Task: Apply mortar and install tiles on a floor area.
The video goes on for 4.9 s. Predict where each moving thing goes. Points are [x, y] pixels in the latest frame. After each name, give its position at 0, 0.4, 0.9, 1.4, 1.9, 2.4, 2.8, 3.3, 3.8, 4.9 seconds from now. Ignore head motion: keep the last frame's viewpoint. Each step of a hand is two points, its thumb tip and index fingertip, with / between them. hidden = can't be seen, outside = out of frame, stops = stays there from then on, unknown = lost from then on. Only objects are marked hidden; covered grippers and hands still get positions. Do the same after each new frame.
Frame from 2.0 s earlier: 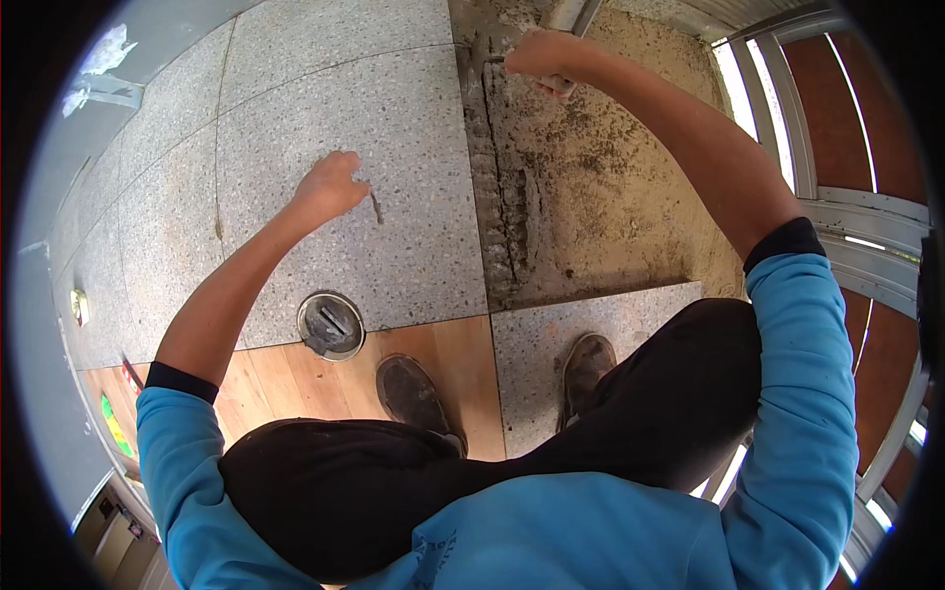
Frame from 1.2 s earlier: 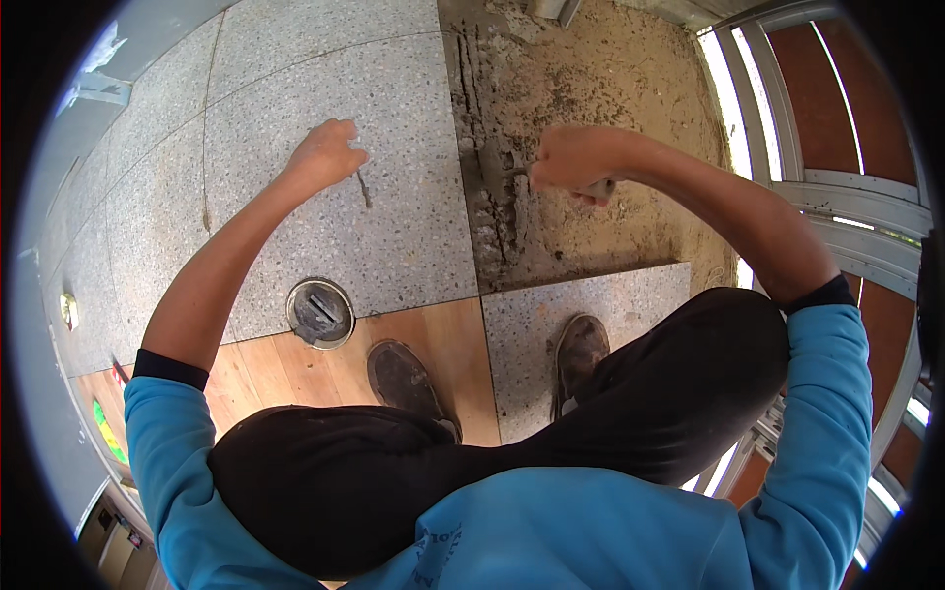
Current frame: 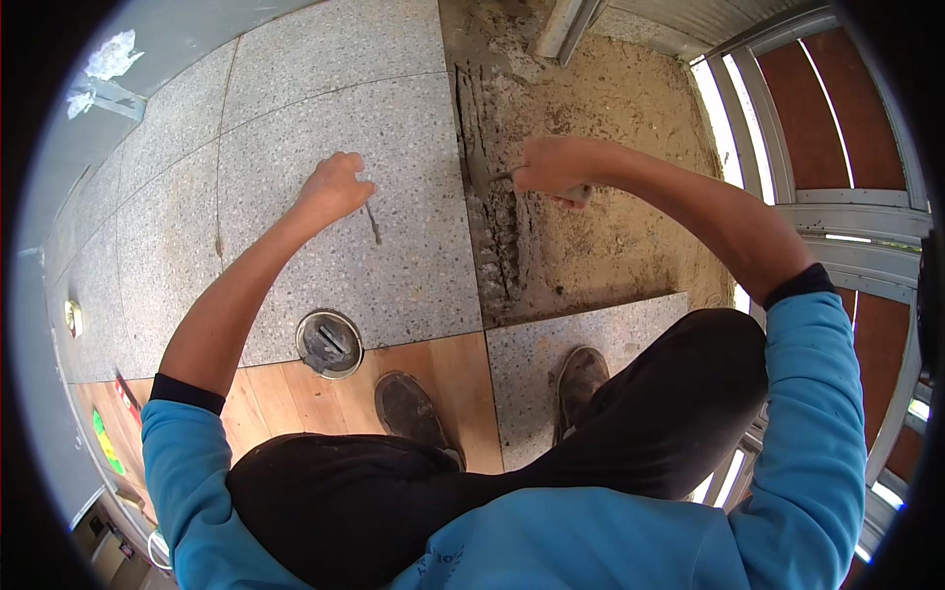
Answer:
metal trowel with wooden handle: [499, 176] [488, 48] [510, 143] [473, 68] [473, 74] [487, 146] [502, 128] [484, 128] [497, 206] [521, 308]
left hand: [368, 186]/[356, 169] [364, 196]/[349, 179] [365, 184]/[352, 167] [360, 186]/[345, 171] [362, 185]/[349, 168] [365, 179]/[351, 163] [364, 178]/[350, 160] [359, 182]/[344, 164] [370, 170]/[354, 148] [367, 163]/[350, 143]
right hand: [552, 190]/[563, 192] [522, 63]/[529, 65] [549, 136]/[565, 143] [499, 70]/[514, 82] [491, 77]/[510, 84] [521, 156]/[546, 161] [522, 144]/[554, 149] [503, 130]/[523, 144] [526, 212]/[552, 228] [563, 309]/[586, 317]

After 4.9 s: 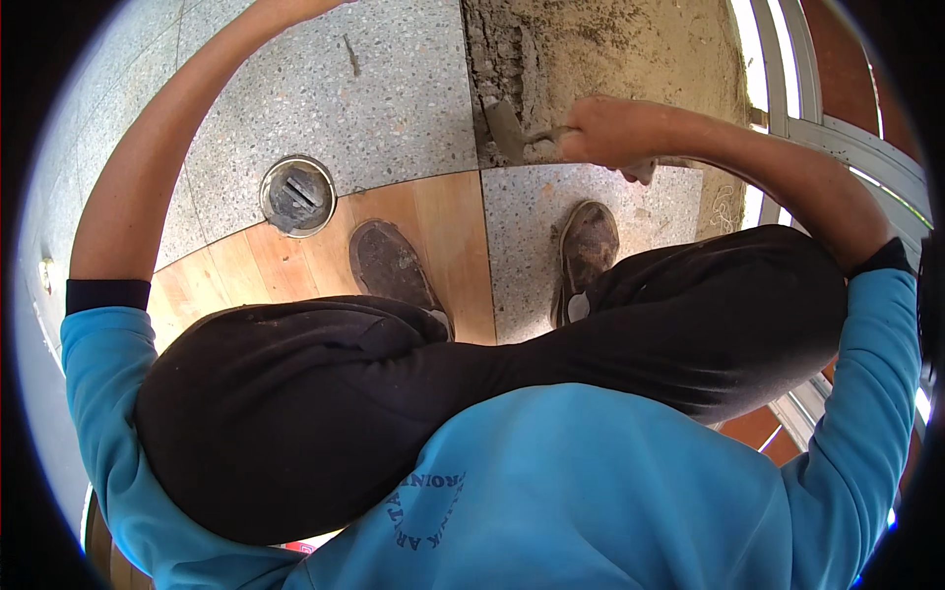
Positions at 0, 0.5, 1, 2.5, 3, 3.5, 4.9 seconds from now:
metal trowel with wooden handle: [527, 137] [580, 104] [557, 70] outside outside outside [555, 117]
left hand: outside [342, 15]/[324, 2] [324, 48]/[305, 38] [316, 34]/[298, 28] [312, 37]/[293, 31] [322, 35]/[304, 29] [315, 20]/[288, 23]
right hand: [579, 140]/[605, 155] [633, 143]/[637, 133] [589, 119]/[599, 108] [549, 4]/outside outside outside [594, 158]/[601, 151]

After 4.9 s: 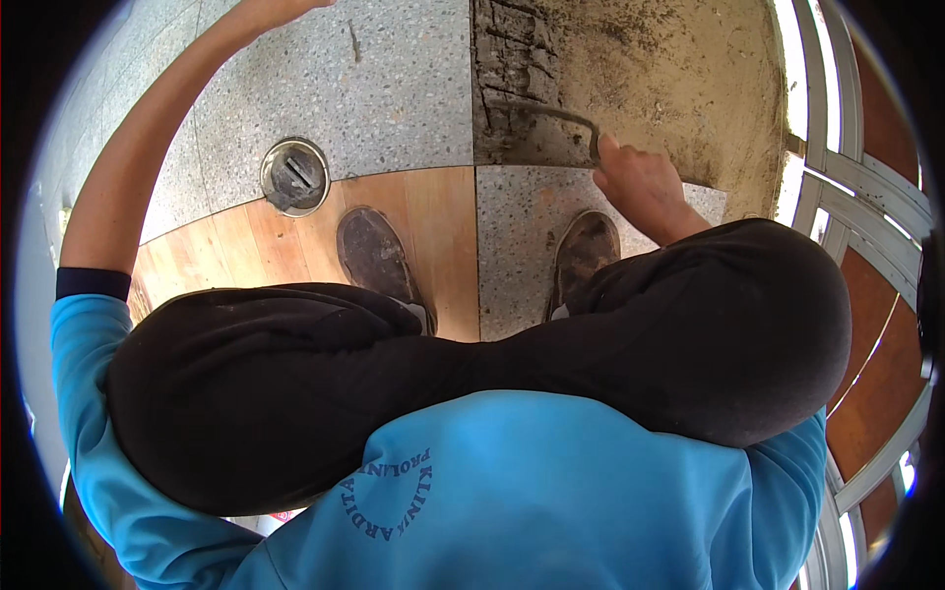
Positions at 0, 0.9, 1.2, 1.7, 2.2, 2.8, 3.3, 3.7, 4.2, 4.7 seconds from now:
metal trowel with wooden handle: [567, 118] outside outside outside outside outside outside [471, 76] [483, 50] [471, 88]
left hand: [324, 5]/[300, 8] [472, 150]/[456, 61] [673, 552]/[624, 434] [663, 387]/[628, 352] [585, 388]/[554, 362] [579, 388]/[552, 358] [561, 429]/[541, 401] [574, 449]/[557, 400] [569, 462]/[546, 427] [582, 470]/[562, 421]
right hand: [605, 165]/[614, 159] outside outside outside outside outside [442, 35]/[449, 43] [434, 96]/[441, 112] [448, 89]/[464, 96] [437, 113]/[438, 129]

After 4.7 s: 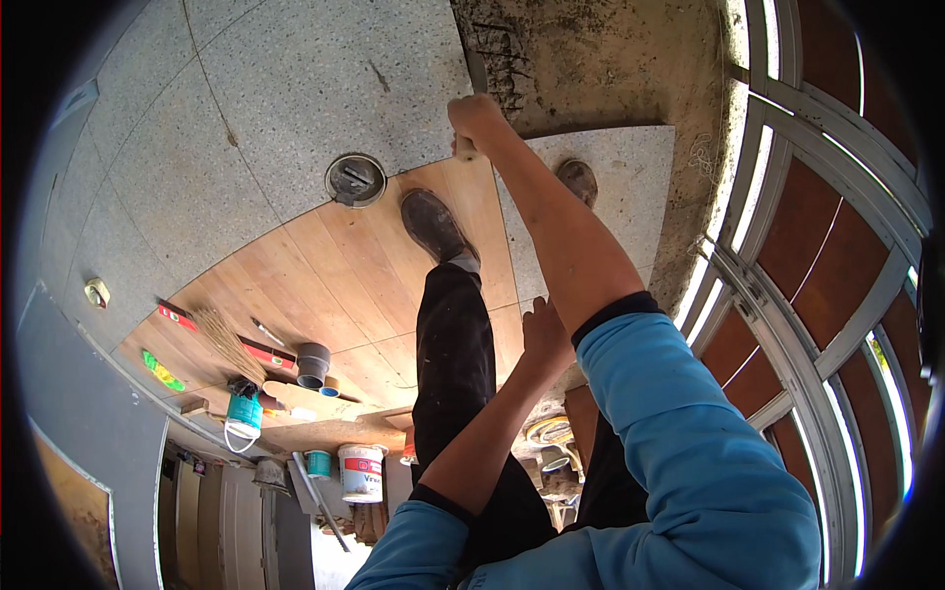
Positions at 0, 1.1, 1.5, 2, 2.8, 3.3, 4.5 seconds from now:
metal trowel with wooden handle: [478, 86] [505, 150] [501, 157] [481, 60] outside outside [500, 130]
left hand: [602, 323]/[585, 297] [593, 330]/[583, 308] [586, 333]/[575, 311] [575, 316]/[563, 300] [563, 290]/[553, 279] [570, 296]/[560, 285] [601, 341]/[590, 313]
right hand: [459, 109]/[461, 119] [484, 174]/[491, 177] [482, 185]/[489, 185] [463, 112]/[468, 103] outside outside/[435, 6] [483, 155]/[479, 169]

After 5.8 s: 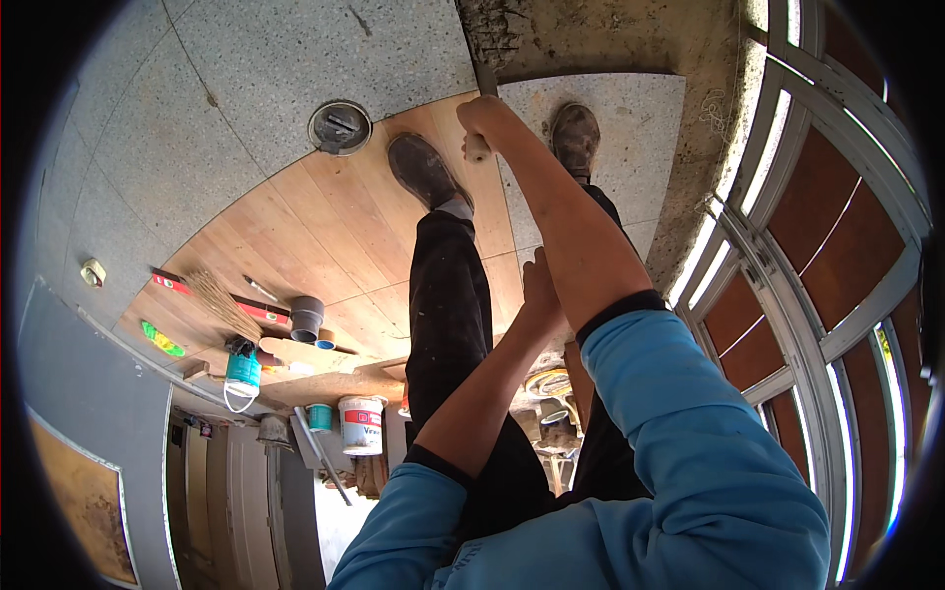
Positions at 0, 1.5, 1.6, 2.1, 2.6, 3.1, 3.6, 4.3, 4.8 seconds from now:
metal trowel with wooden handle: [487, 88] [524, 102] [523, 97] [520, 96] [532, 90] [605, 79] [693, 86] [512, 90] [587, 80]
left hand: [593, 283]/[580, 259] [580, 269]/[571, 257] [579, 269]/[570, 257] [578, 268]/[569, 255] [578, 266]/[571, 252] [583, 268]/[577, 248] [576, 269]/[569, 251] [570, 267]/[563, 254] [580, 261]/[572, 242]
right hand: [466, 121]/[472, 130] [546, 143]/[552, 135] [545, 142]/[549, 133] [537, 134]/[546, 125] [556, 123]/[559, 121] [616, 112]/[620, 109] [701, 108]/[702, 102] [502, 149]/[504, 140] [564, 119]/[573, 121]

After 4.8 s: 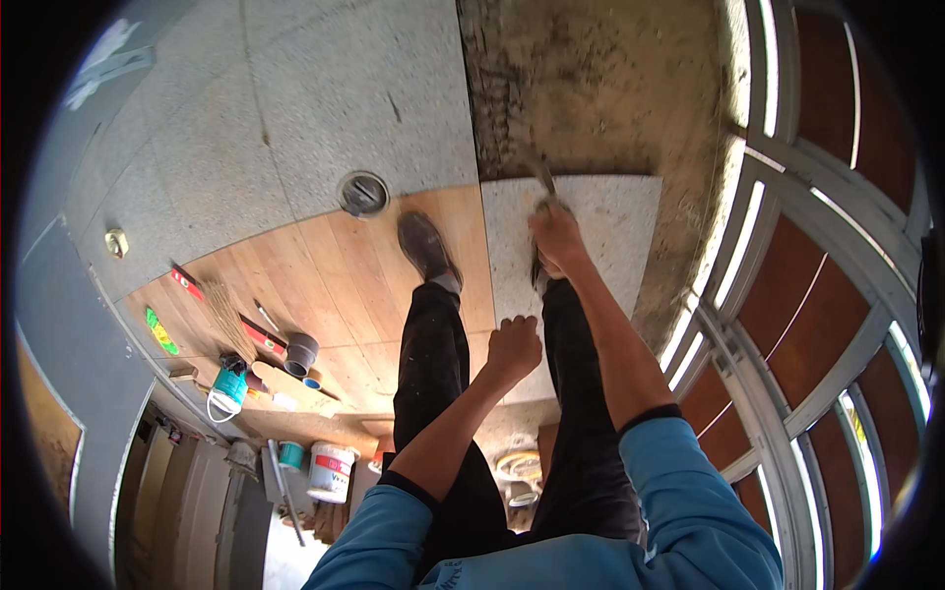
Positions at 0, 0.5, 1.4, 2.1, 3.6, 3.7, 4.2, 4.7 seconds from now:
metal trowel with wooden handle: [546, 186] [729, 271] [614, 340] [468, 315] [313, 456] [301, 457] [251, 470] [248, 467]
left hand: [527, 340]/[523, 324] [370, 468]/[353, 454] [451, 502]/[453, 495] [537, 493]/[544, 483] [454, 523]/[462, 516] [450, 526]/[457, 518] [443, 531]/[450, 521] [400, 512]/[407, 505]
right hand: [524, 220]/[533, 221] [708, 297]/[713, 283] [627, 371]/[646, 365] [523, 338]/[541, 315] [336, 465]/[340, 466] [324, 465]/[327, 466] [263, 478]/[263, 470] [260, 474]/[260, 472]

